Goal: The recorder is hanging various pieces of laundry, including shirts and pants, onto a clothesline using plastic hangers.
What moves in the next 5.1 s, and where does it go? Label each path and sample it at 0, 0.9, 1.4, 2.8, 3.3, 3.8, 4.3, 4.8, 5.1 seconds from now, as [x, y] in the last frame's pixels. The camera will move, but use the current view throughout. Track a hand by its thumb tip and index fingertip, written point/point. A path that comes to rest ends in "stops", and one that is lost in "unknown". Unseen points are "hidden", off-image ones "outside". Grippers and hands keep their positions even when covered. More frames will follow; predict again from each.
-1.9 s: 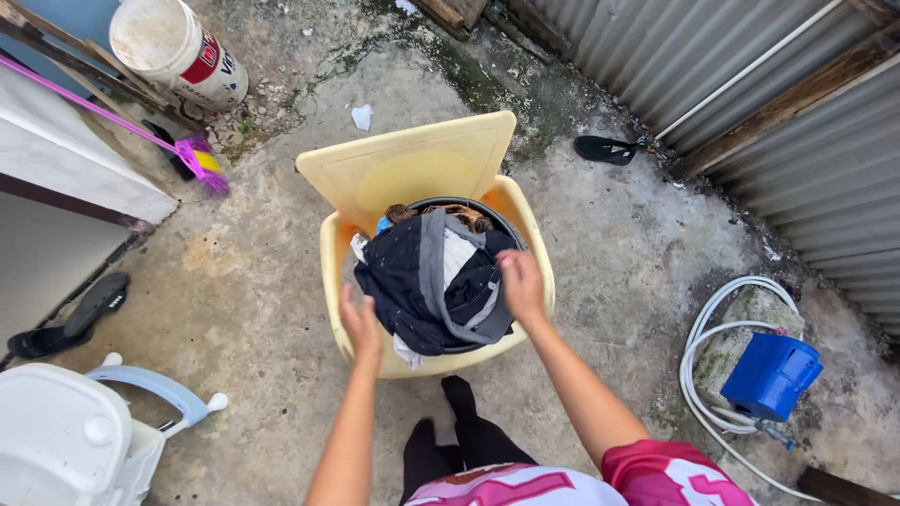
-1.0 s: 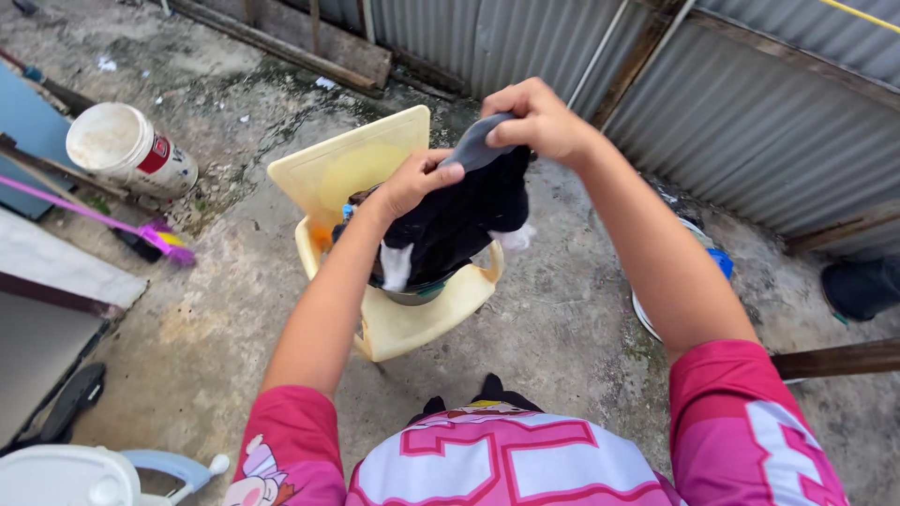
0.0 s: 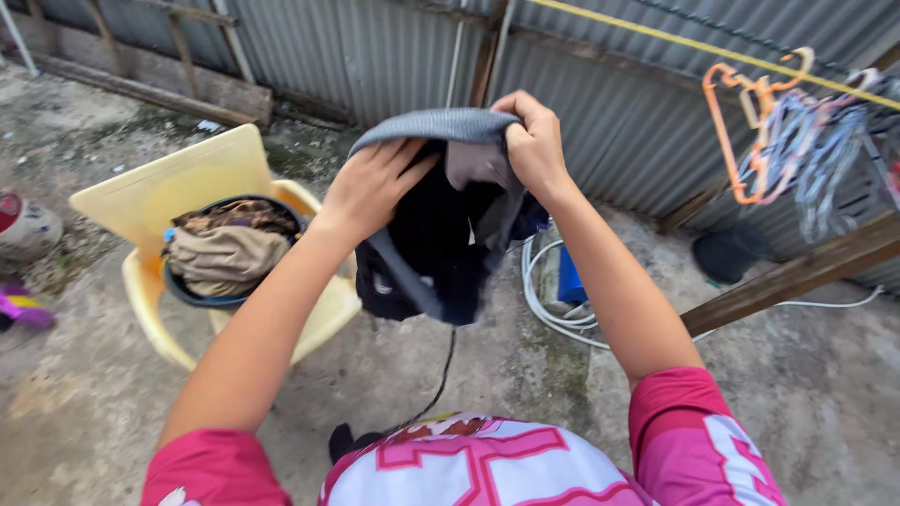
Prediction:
dark shorts with grey waistband: [436, 218] [493, 266] [538, 205] [581, 165] [631, 126] [609, 147] [581, 131] [569, 106] [531, 126]
orange plastic hanger: [741, 119] [757, 116] [739, 129] [597, 150] [621, 118] [571, 135] [557, 111] [546, 44] [520, 53]
left hand: [424, 172]/[433, 130] [502, 209]/[506, 212] [520, 178]/[516, 177] [503, 115]/[494, 106] [589, 150]/[575, 123] [535, 135]/[527, 125] [521, 119]/[510, 115] [523, 44]/[505, 36] [500, 72]/[486, 63]
right hand: [513, 127]/[497, 113] [729, 139]/[751, 124] [768, 114]/[774, 108] [651, 154]/[648, 161] [635, 111]/[640, 109] [651, 120]/[685, 72] [658, 123]/[661, 108] [537, 212]/[550, 185] [534, 227]/[521, 241]

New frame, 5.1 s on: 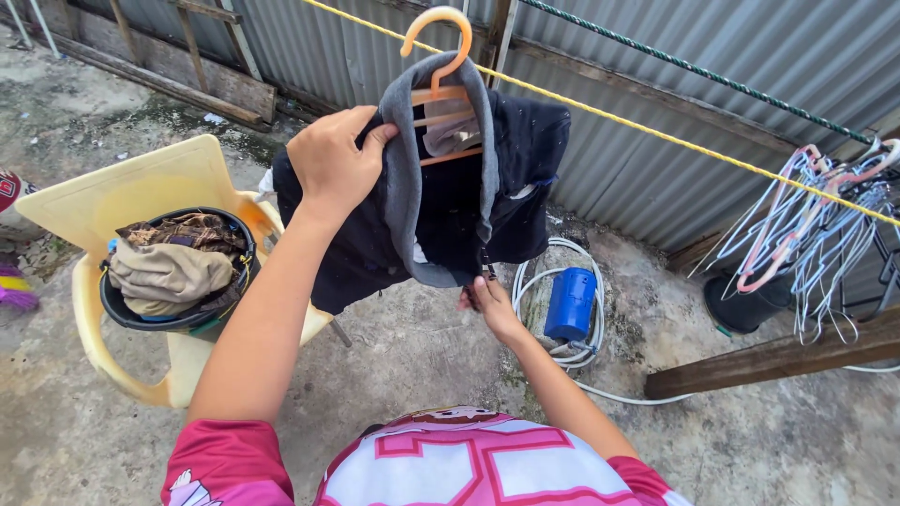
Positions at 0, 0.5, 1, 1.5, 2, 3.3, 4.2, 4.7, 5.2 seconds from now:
dark shorts with grey waistband: [429, 190] [410, 227] [440, 230] [571, 151] [652, 36] [596, 96] stops
orange plastic hanger: [442, 98] [419, 152] [469, 183] [610, 85] outside hidden hidden hidden hidden
brown patterned shirt: [176, 263] [176, 263] [176, 263] [176, 263] [176, 263] [229, 268] [257, 153] [386, 179] [531, 241]
left hand: [393, 127]/[377, 116] [374, 170]/[362, 162] [431, 181]/[426, 164] [494, 149]/[494, 105] [497, 130]/[487, 94] [251, 267]/[247, 267] [230, 128]/[230, 103] [395, 131]/[375, 110] [476, 147]/[465, 142]
right hand: [478, 277]/[464, 289] [514, 280]/[516, 273] [502, 229]/[512, 230] [618, 139]/[627, 155] [674, 45]/[682, 55] [287, 262]/[282, 245] [320, 42]/[303, 55] [547, 128]/[561, 136] [611, 231]/[605, 244]

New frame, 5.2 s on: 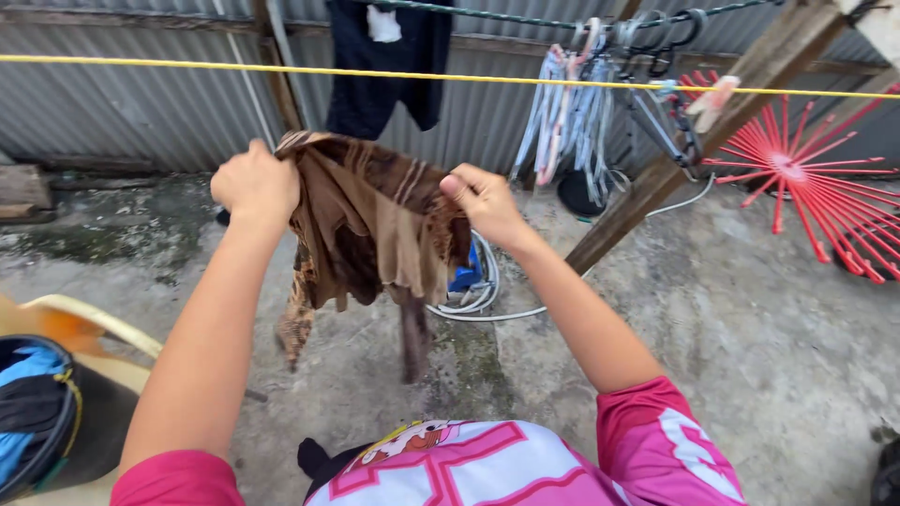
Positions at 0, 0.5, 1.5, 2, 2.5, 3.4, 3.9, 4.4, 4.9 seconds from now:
brown patterned shirt: [377, 225] [434, 278] [316, 291] [336, 245] [372, 247] [312, 271] [329, 266] [340, 285] [321, 294]
thin wire hanger: hidden hidden hidden hidden hidden [604, 84] [565, 146] [529, 165] [521, 177]
left hand: [278, 152]/[265, 151] [380, 172]/[393, 170] [311, 220]/[335, 173] [348, 201]/[372, 159] [353, 209]/[378, 168] [333, 219]/[357, 180] [335, 223]/[362, 184] [355, 236]/[383, 204] [328, 228]/[343, 201]
right hand: [444, 182]/[447, 195] [544, 147]/[536, 145] [567, 98]/[575, 92] [570, 54]/[578, 65] [571, 19]/[579, 38] [602, 22]/[609, 33] [588, 92]/[593, 104] [584, 95]/[590, 97] [505, 174]/[505, 163]

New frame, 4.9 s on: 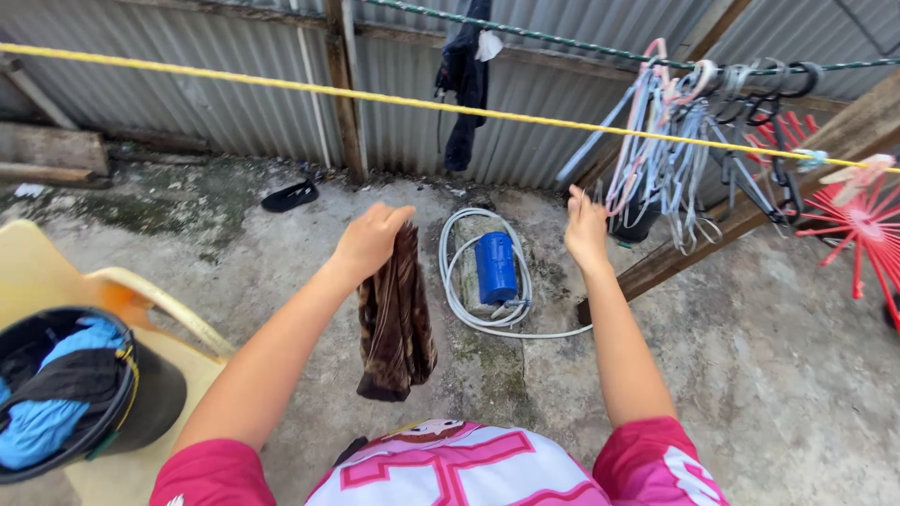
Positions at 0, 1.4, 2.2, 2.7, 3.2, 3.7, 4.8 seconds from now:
brown patterned shirt: [394, 312] [347, 328] [340, 290] [323, 284] [397, 282] [451, 283] [412, 346]
thin wire hanger: [588, 204] [399, 276] [355, 212] [314, 184] [390, 183] [460, 153] [409, 229]
left hand: [390, 236]/[409, 211] [386, 234]/[375, 241] [315, 215]/[297, 197] [292, 191]/[274, 178] [386, 217]/[384, 179] [440, 195]/[440, 149] [384, 248]/[395, 230]
right hand: [572, 199]/[572, 187] [413, 232]/[399, 240] [418, 220]/[427, 220] [384, 215]/[381, 187] [460, 220]/[456, 209] [514, 219]/[518, 201] [487, 301]/[484, 283]

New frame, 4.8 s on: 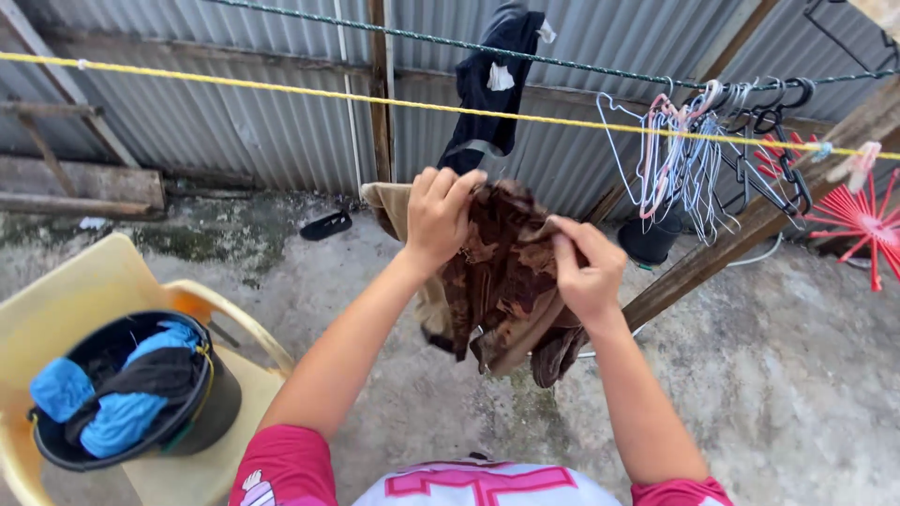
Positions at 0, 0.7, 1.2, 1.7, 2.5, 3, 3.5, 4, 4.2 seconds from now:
brown patterned shirt: [492, 274] [478, 305] [440, 266] [443, 254] [478, 291] [464, 306] [460, 285] [454, 304] [450, 305]
thin wire hanger: [488, 176] [492, 202] [474, 215] stops
left hand: [468, 191]/[481, 172] [457, 239]/[452, 206] [415, 284]/[411, 257] [427, 260]/[409, 239] [453, 302]/[458, 292] [447, 310]/[437, 299] [430, 309]/[427, 298] [431, 304]/[426, 295] [434, 304]/[433, 299]
right hand: [557, 232]/[554, 217] [544, 239]/[548, 230] [494, 309]/[502, 298] [467, 273]/[500, 268] [495, 280]/[492, 280] [495, 308]/[488, 303] [493, 305]/[487, 303] [464, 313]/[466, 310] [452, 311]/[452, 307]

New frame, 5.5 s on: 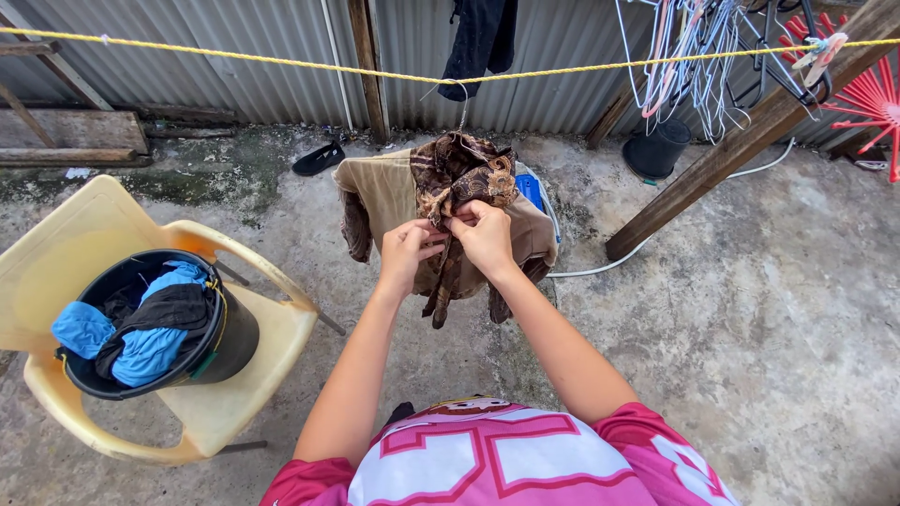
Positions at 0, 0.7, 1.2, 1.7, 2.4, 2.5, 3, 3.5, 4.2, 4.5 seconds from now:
brown patterned shirt: [447, 218] [448, 218] [448, 217] [449, 223] [436, 221] [436, 221] [454, 190] [459, 173] [404, 129] [388, 41]
thin wire hanger: [461, 126] [461, 126] [461, 126] [461, 126] [461, 126] [461, 126] [469, 114] [479, 103] outside outside
left hand: [425, 227]/[433, 222] [440, 224]/[436, 220] [449, 222]/[444, 224] [452, 231]/[445, 226] [410, 215]/[396, 207] [407, 196]/[390, 185] [424, 157]/[424, 138] [385, 145]/[375, 102] [352, 114]/[344, 92] [336, 62]/[325, 45]
right hand: [450, 219]/[452, 214] [441, 222]/[450, 215] [457, 213]/[460, 208] [458, 222]/[462, 210] [491, 213]/[504, 203] [493, 203]/[522, 174] [513, 193]/[514, 186] [532, 175]/[530, 174] [440, 41]/[436, 40] outside

